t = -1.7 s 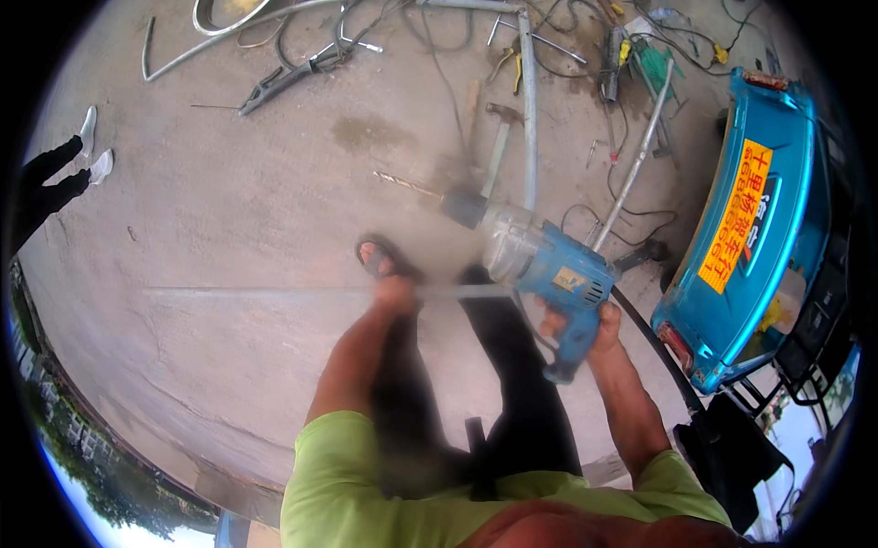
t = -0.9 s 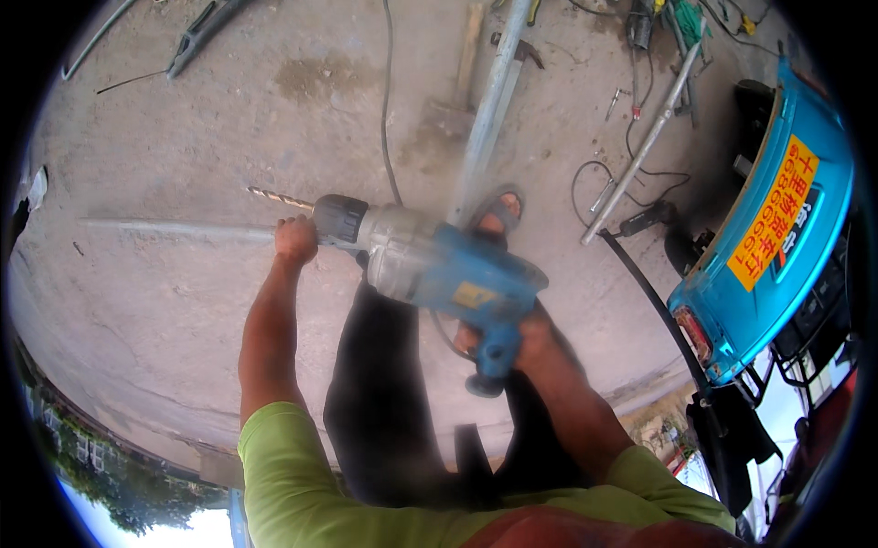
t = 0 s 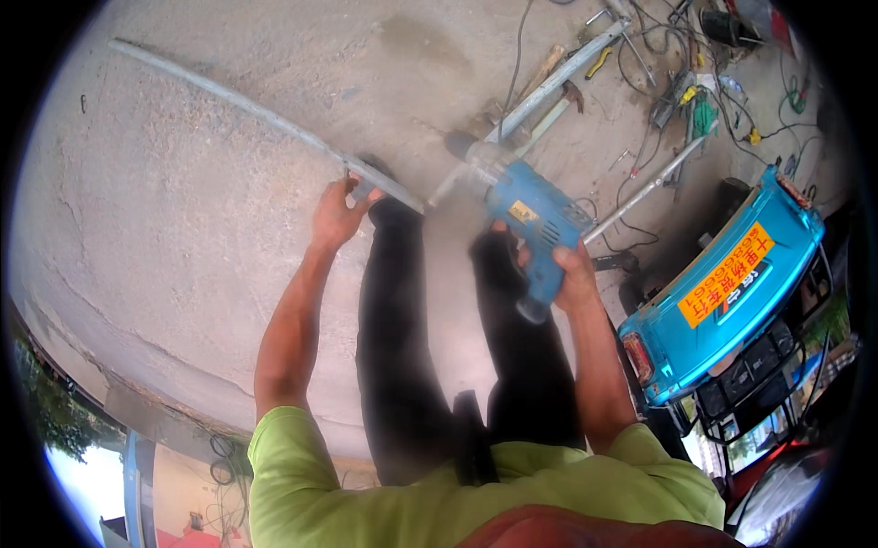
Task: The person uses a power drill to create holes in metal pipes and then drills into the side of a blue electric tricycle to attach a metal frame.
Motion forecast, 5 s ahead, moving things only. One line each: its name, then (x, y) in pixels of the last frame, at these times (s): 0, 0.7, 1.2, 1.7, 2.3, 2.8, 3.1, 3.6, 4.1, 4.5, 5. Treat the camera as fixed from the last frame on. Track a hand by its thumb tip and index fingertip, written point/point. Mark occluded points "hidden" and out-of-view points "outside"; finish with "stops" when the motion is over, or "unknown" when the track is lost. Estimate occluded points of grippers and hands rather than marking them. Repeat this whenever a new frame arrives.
blue power drill: (528, 212) (497, 310) (525, 270) (531, 250) (521, 266) (493, 299) (460, 294) (426, 297) (464, 305) (468, 313) (456, 313)
grey metal pipe frame: (281, 123) (288, 204) (288, 204) (288, 204) (288, 204) (288, 204) (288, 204) (288, 204) (288, 204) (337, 163) (348, 161)
left hand: (365, 201)/(353, 183) (452, 273)/(486, 260) (482, 243)/(517, 232) (497, 225)/(518, 215) (489, 250)/(506, 238) (457, 280)/(476, 266) (421, 275)/(445, 258) (389, 289)/(415, 258) (419, 292)/(453, 269) (431, 308)/(470, 282) (424, 312)/(460, 279)
right hand: (557, 251)/(528, 214) (524, 358)/(497, 303) (568, 300)/(553, 255) (568, 273)/(542, 229) (562, 292)/(539, 253) (532, 330)/(511, 292) (504, 317)/(479, 279) (478, 333)/(449, 280) (495, 199)/(498, 188) (496, 129)/(503, 108) (449, 201)/(447, 181)

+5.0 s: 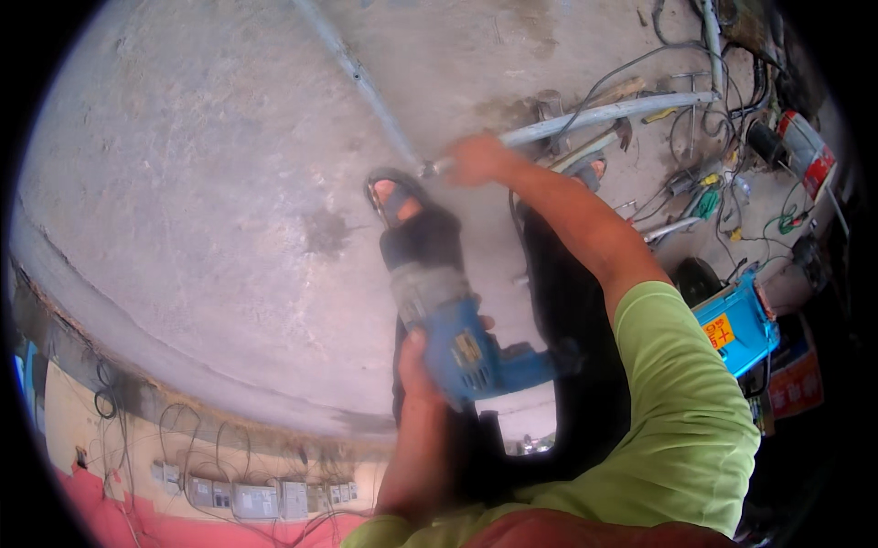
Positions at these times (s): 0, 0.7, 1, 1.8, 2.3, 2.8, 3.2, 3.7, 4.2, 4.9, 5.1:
blue power drill: (453, 340) (451, 341) (454, 342) (458, 344) (464, 340) (451, 348) (453, 349) (448, 347) (442, 341) (443, 345) (460, 361)
grey metal pipe frame: (359, 79) (423, 59) (410, 64) (410, 64) (391, 61) (405, 68) (433, 74) (435, 70) (426, 55) outside outside
sledgehammer with wooden handle: (590, 104) hidden hidden (541, 82) (468, 100) stops
left hand: (413, 331)/(461, 293) (405, 333)/(454, 293) (408, 334)/(467, 298) (418, 342)/(467, 300) (431, 331)/(468, 293) (412, 340)/(455, 303) (417, 343)/(457, 301) (412, 341)/(454, 298) (404, 337)/(448, 298) (402, 329)/(442, 295) (399, 317)/(443, 287)
right hand: (447, 180)/(450, 156) (523, 105)/(533, 92) (536, 105)/(560, 89) (492, 113)/(513, 102) (461, 149)/(474, 123) (516, 149)/(516, 122) (537, 145)/(538, 112) (538, 140)/(543, 111) (456, 135)/(493, 102) (473, 188)/(483, 157) (498, 400)/(495, 319)

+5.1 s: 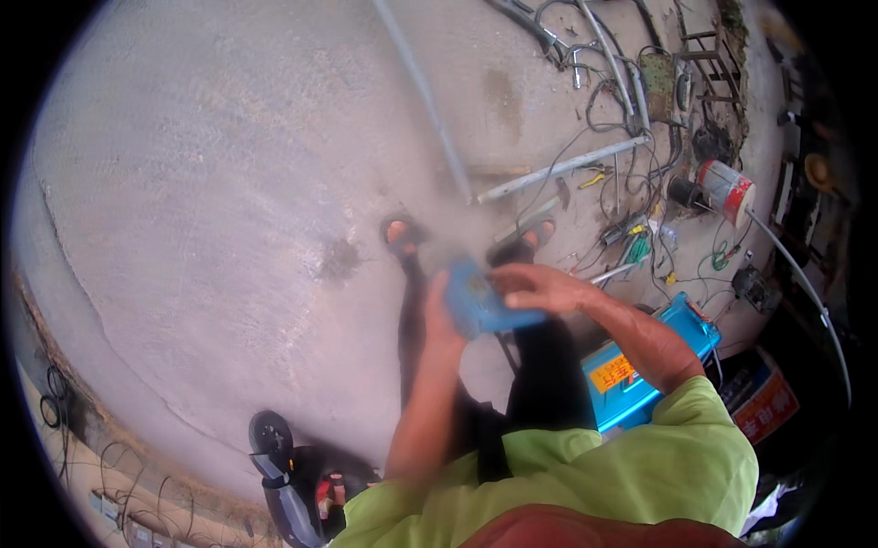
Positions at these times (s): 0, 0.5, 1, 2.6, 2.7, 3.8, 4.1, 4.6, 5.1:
blue power drill: (473, 299) (486, 252) (464, 195) (441, 184) (442, 184) (436, 189) stops
left hand: (437, 268)/(459, 260) (453, 216)/(482, 219) (447, 164)/(474, 175) (436, 160)/(445, 176) (436, 159)/(445, 177) (434, 165)/(441, 183) stops
right hand: (503, 306)/(493, 273) (523, 306)/(520, 246) (492, 238)/(496, 196) (448, 221)/(467, 196) (450, 220)/(469, 197) (450, 229)/(463, 215) stops

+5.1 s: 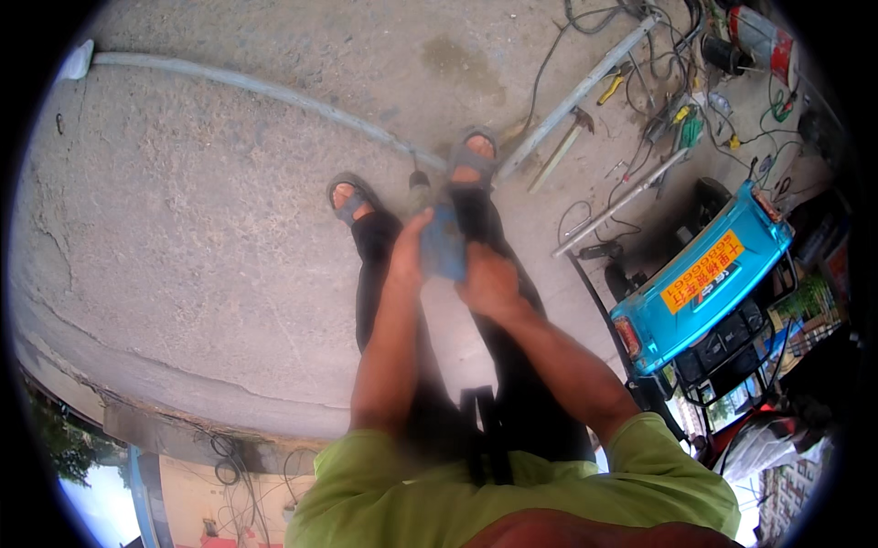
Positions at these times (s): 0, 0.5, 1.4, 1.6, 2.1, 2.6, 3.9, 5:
blue power drill: (440, 238) (439, 239) (439, 235) (440, 235) (442, 232) (447, 226) (432, 220) (431, 218)
left hand: (424, 209)/(442, 214) (423, 210)/(441, 214) (422, 205)/(440, 211) (422, 205)/(440, 211) (423, 204)/(445, 207) (424, 201)/(449, 202) (415, 187)/(436, 192) (421, 187)/(433, 191)
right hand: (464, 279)/(472, 257) (464, 280)/(472, 257) (461, 281)/(472, 255) (463, 278)/(473, 254) (474, 265)/(477, 245) (478, 258)/(482, 235) (460, 255)/(467, 233) (455, 256)/(463, 234)

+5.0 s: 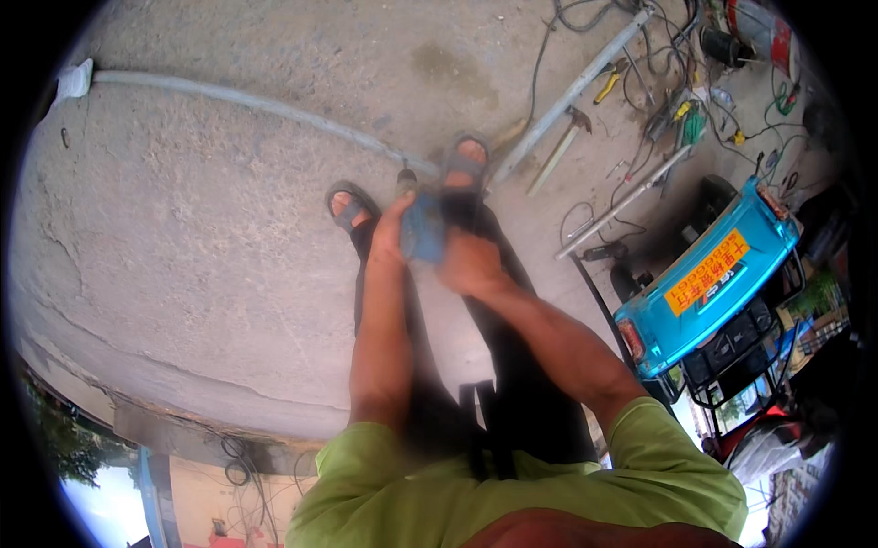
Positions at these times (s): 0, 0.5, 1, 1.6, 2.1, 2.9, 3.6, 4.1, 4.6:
right hand: (446, 263)/(455, 240) (447, 262)/(455, 240) (446, 259)/(454, 242) (446, 260)/(454, 243) (448, 259)/(454, 243) (453, 255)/(457, 238) (457, 254)/(459, 237) (460, 250)/(462, 234) (462, 248)/(465, 232)

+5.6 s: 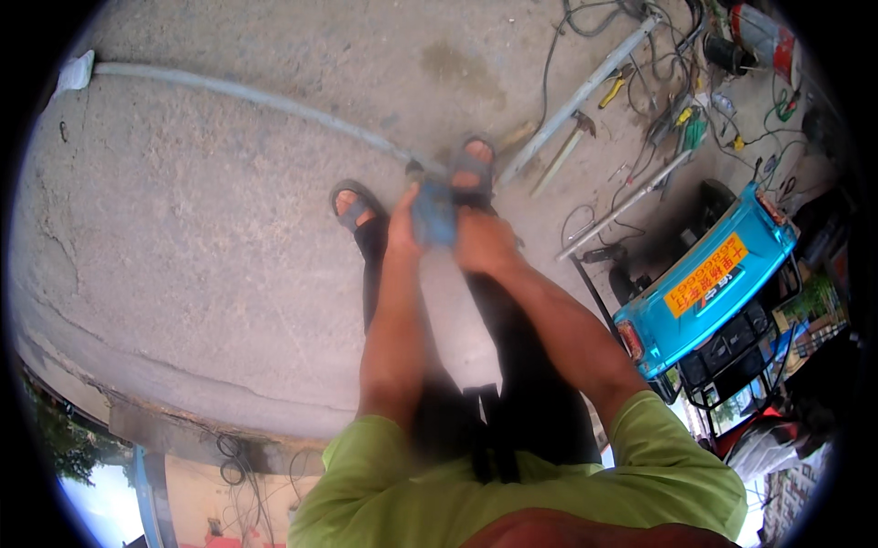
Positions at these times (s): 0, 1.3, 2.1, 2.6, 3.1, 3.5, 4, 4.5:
blue power drill: (432, 211) (429, 221) (425, 214) (443, 256) (382, 357) hidden hidden hidden
left hand: (413, 186)/(432, 186) (414, 186)/(429, 189) (409, 182)/(424, 182) (425, 230)/(443, 229) (348, 351)/(377, 304) unknown
right hand: (465, 240)/(468, 221) (451, 258)/(462, 236) (450, 252)/(457, 232) (472, 300)/(477, 276) (444, 392)/(425, 349) (532, 455)/(550, 424) (569, 378)/(567, 369) (571, 383)/(568, 373)

